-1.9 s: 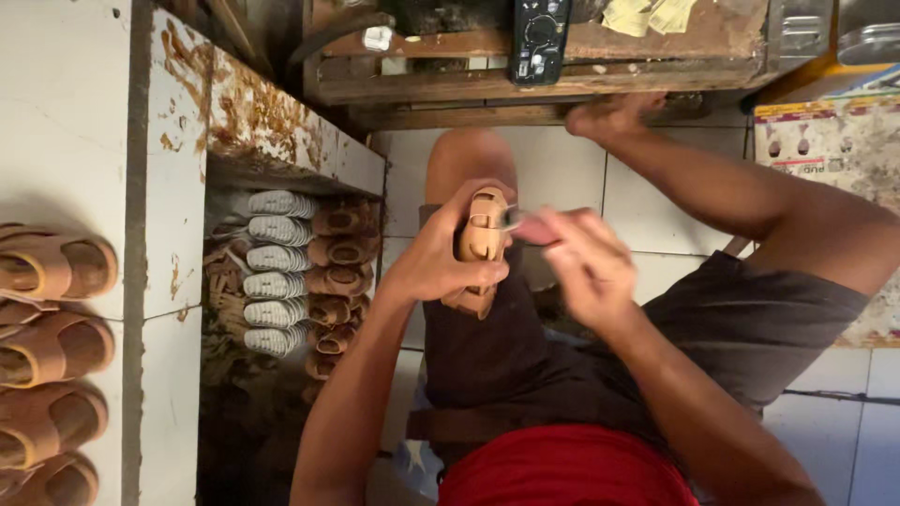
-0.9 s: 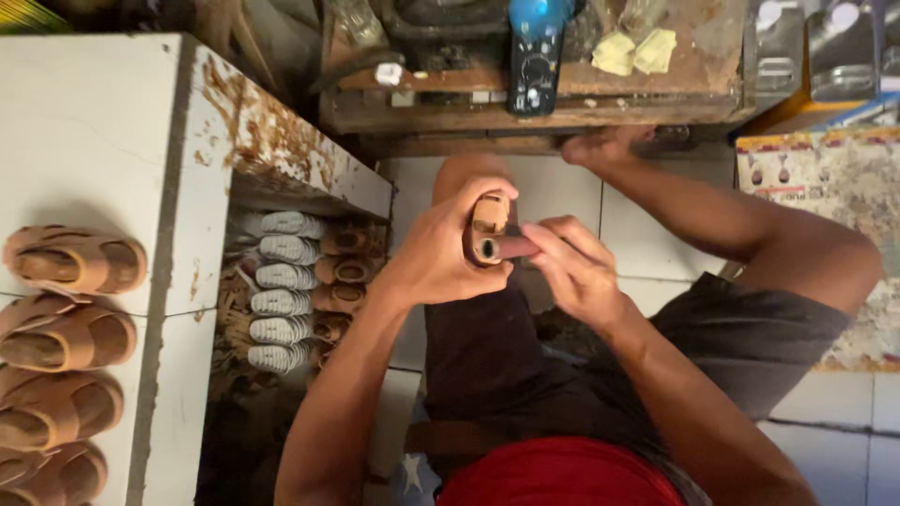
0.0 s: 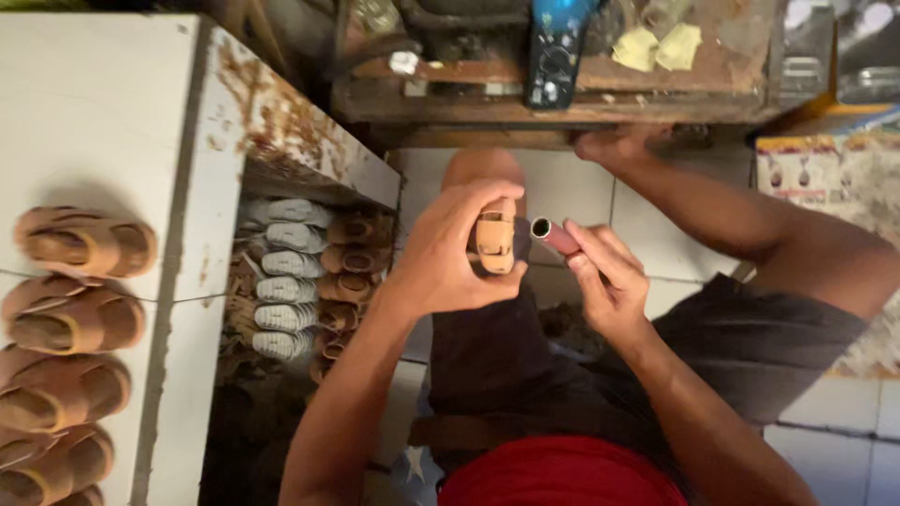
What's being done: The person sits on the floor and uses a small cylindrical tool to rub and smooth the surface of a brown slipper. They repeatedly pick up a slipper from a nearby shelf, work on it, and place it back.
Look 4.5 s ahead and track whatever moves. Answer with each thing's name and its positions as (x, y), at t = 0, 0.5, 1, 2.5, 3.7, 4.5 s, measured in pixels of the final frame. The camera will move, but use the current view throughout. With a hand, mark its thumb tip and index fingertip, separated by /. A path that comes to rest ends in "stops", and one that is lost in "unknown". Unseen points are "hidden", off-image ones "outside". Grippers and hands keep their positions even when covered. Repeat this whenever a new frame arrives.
reddish cylindrical tube tool: (560, 240) (524, 262) (547, 267) (550, 279) (609, 238) (528, 258)
tan strapped sandal: (494, 236) (514, 251) (504, 250) (493, 229) (467, 208) (480, 215)
left hand: (519, 267)/(517, 192) (522, 277)/(530, 217) (519, 278)/(529, 213) (481, 195)/(495, 199) (455, 193)/(442, 165) (471, 191)/(452, 168)
right hand: (569, 255)/(561, 224) (566, 265)/(562, 237) (567, 271)/(564, 242) (566, 288)/(567, 256) (613, 262)/(609, 228) (547, 260)/(540, 235)

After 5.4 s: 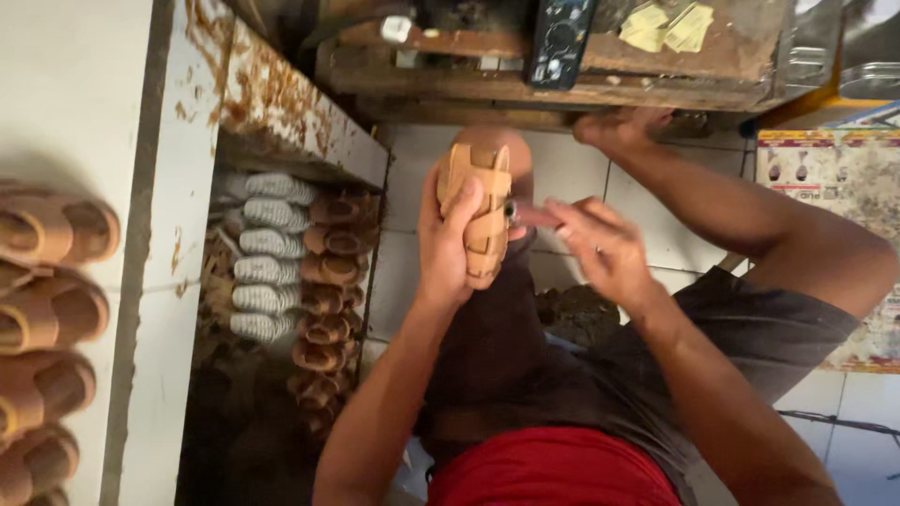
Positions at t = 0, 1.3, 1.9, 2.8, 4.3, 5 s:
reddish cylindrical tube tool: (536, 216) (531, 215) (545, 202) (575, 219) (720, 204) (677, 230)
tan strapped sandal: (478, 211) (484, 216) (490, 215) (482, 222) (313, 390) hidden
left hand: (473, 184)/(469, 158) (478, 192)/(469, 161) (488, 194)/(471, 158) (478, 200)/(465, 163) (295, 401)/(310, 385) (272, 447)/(276, 452)
right hand: (553, 233)/(542, 204) (558, 232)/(555, 202) (563, 216)/(558, 189) (585, 228)/(579, 200) (659, 207)/(663, 209) (639, 229)/(645, 230)

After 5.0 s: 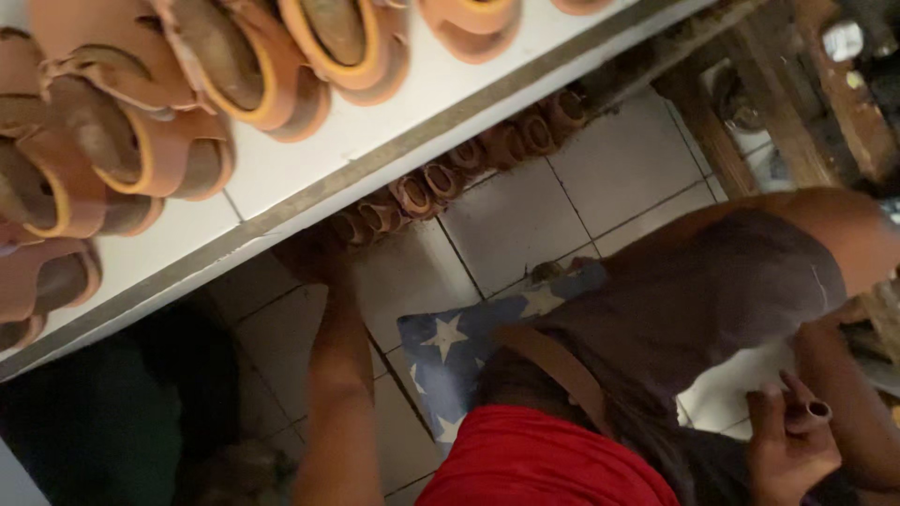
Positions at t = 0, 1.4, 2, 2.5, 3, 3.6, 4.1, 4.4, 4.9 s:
reddish cylindrical tube tool: (804, 417) (792, 397) (763, 312) (738, 306) (770, 322) (766, 326) (800, 289) (791, 319) (793, 314)
tan strapped sandal: hidden outside (816, 260) (828, 270) (829, 270) (817, 274) (807, 278) (797, 271) (800, 267)
left hand: (302, 212)/(295, 217) outside (819, 226)/(819, 193) (825, 246)/(827, 213) (832, 248)/(829, 215) (814, 251)/(819, 220) (807, 238)/(818, 220) (795, 233)/(799, 224) (797, 225)/(791, 224)
right hand: (775, 386)/(772, 389) (807, 414)/(775, 371) (754, 345)/(795, 322) (751, 346)/(792, 327) (767, 340)/(805, 317) (756, 351)/(797, 331) (782, 326)/(832, 311) (784, 338)/(830, 319) (783, 337)/(825, 319)

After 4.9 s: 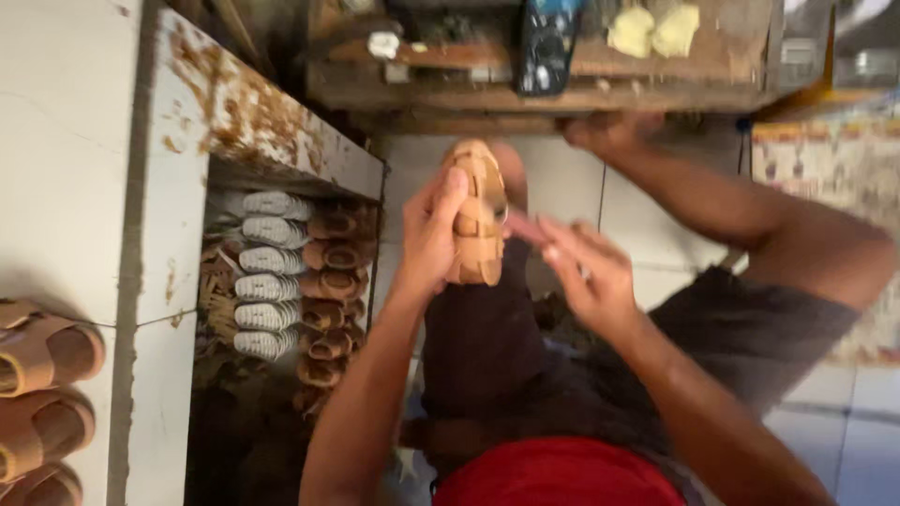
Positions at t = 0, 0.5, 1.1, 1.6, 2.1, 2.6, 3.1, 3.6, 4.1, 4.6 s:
reddish cylindrical tube tool: (525, 228) (522, 218) (502, 224) (584, 222) (556, 223) (524, 227) (518, 232) (531, 241) (535, 240) (535, 227)
tan strapped sandal: (477, 212) (478, 216) (478, 224) (485, 238) (490, 238) (492, 240) (490, 238) (506, 225) (498, 226) (482, 220)
left hand: (458, 183)/(475, 167) (461, 184)/(478, 170) (452, 183)/(475, 186) (519, 252)/(505, 177) (528, 258)/(521, 199) (528, 257)/(523, 196) (522, 258)/(520, 198) (539, 261)/(531, 189) (530, 263)/(526, 191) (520, 260)/(510, 191)
right hand: (543, 244)/(540, 211) (539, 238)/(536, 205) (519, 241)/(517, 212) (594, 248)/(589, 212) (569, 243)/(562, 211) (557, 242)/(553, 211) (542, 247)/(534, 217) (559, 248)/(554, 220) stops

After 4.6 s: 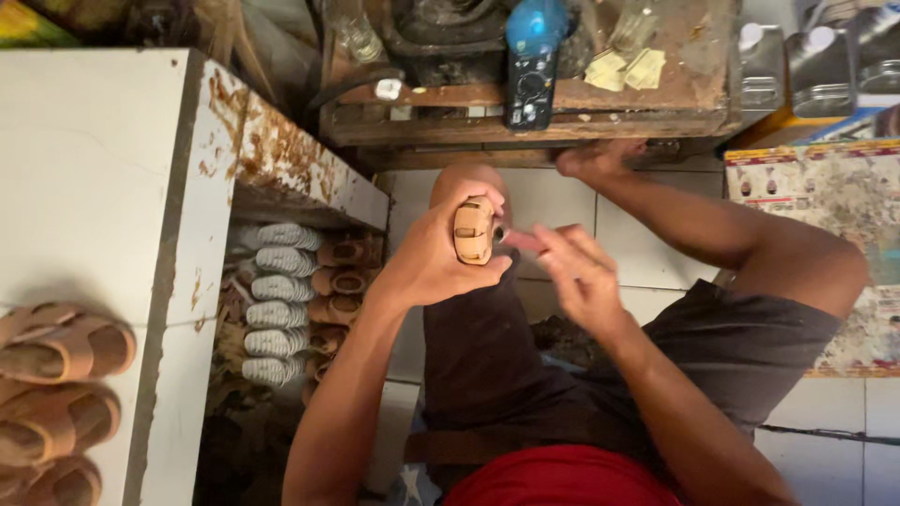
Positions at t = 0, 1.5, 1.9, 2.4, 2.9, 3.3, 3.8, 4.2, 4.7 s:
reddish cylindrical tube tool: (525, 240) (539, 240) (541, 239) (548, 247) (578, 248) (558, 252) (556, 254) (523, 268) (541, 273)
tan strapped sandal: (474, 231) (480, 236) (484, 233) (480, 243) (459, 258) (470, 263) (479, 260) (481, 268) (487, 281)
left hand: (510, 267)/(498, 204) (513, 270)/(502, 204) (516, 269)/(507, 202) (516, 271)/(505, 206) (504, 258)/(486, 220) (507, 270)/(488, 229) (511, 286)/(496, 215) (510, 292)/(500, 227) (512, 297)/(502, 239)
right hand: (547, 255)/(540, 228) (551, 255)/(543, 225) (552, 254)/(543, 226) (562, 254)/(556, 224) (588, 266)/(581, 241) (570, 272)/(564, 244) (566, 273)/(561, 243) (537, 276)/(531, 245) (552, 284)/(544, 252)

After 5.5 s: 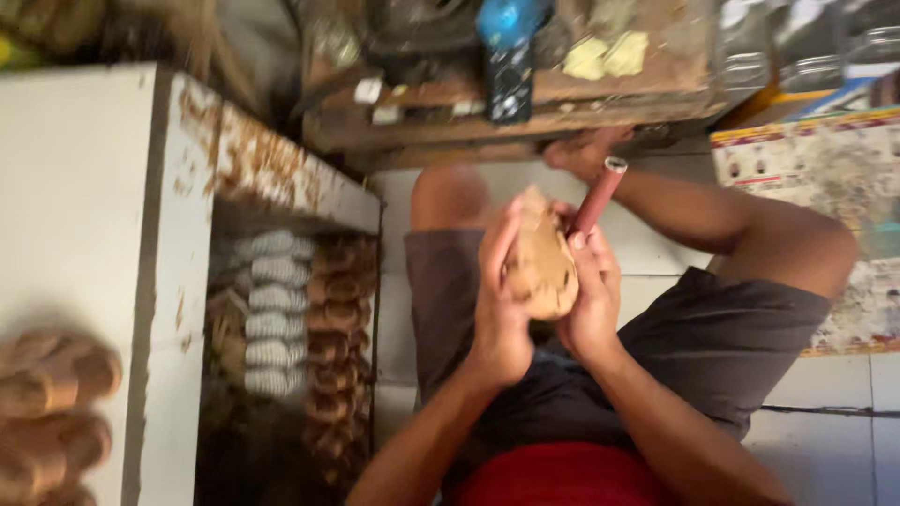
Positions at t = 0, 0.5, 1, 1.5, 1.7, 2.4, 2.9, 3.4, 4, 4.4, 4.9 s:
reddish cylindrical tube tool: (595, 202) (535, 250) (543, 289) (507, 317) (530, 285) (544, 309) (567, 273) (487, 286) (555, 247) (551, 247) (547, 247)
tan strapped sandal: (540, 259) (500, 283) (468, 258) (475, 259) (466, 271) (479, 265) (460, 239) (462, 223) (468, 238) (454, 203) (438, 219)
left hand: (536, 295)/(532, 221) (474, 262)/(497, 233) (443, 223)/(469, 221) (453, 228)/(470, 226) (447, 239)/(465, 233) (458, 233)/(482, 229) (429, 214)/(441, 197) (435, 203)/(427, 183) (445, 211)/(438, 172) (463, 186)/(414, 145) (431, 202)/(395, 166)
right hand: (581, 247)/(564, 218) (536, 281)/(539, 245) (555, 304)/(550, 272) (540, 311)/(537, 286) (544, 296)/(537, 268) (561, 310)/(553, 283) (575, 292)/(570, 260) (509, 290)/(503, 260) (566, 268)/(562, 240) (563, 269)/(558, 242) (560, 266)/(555, 241)

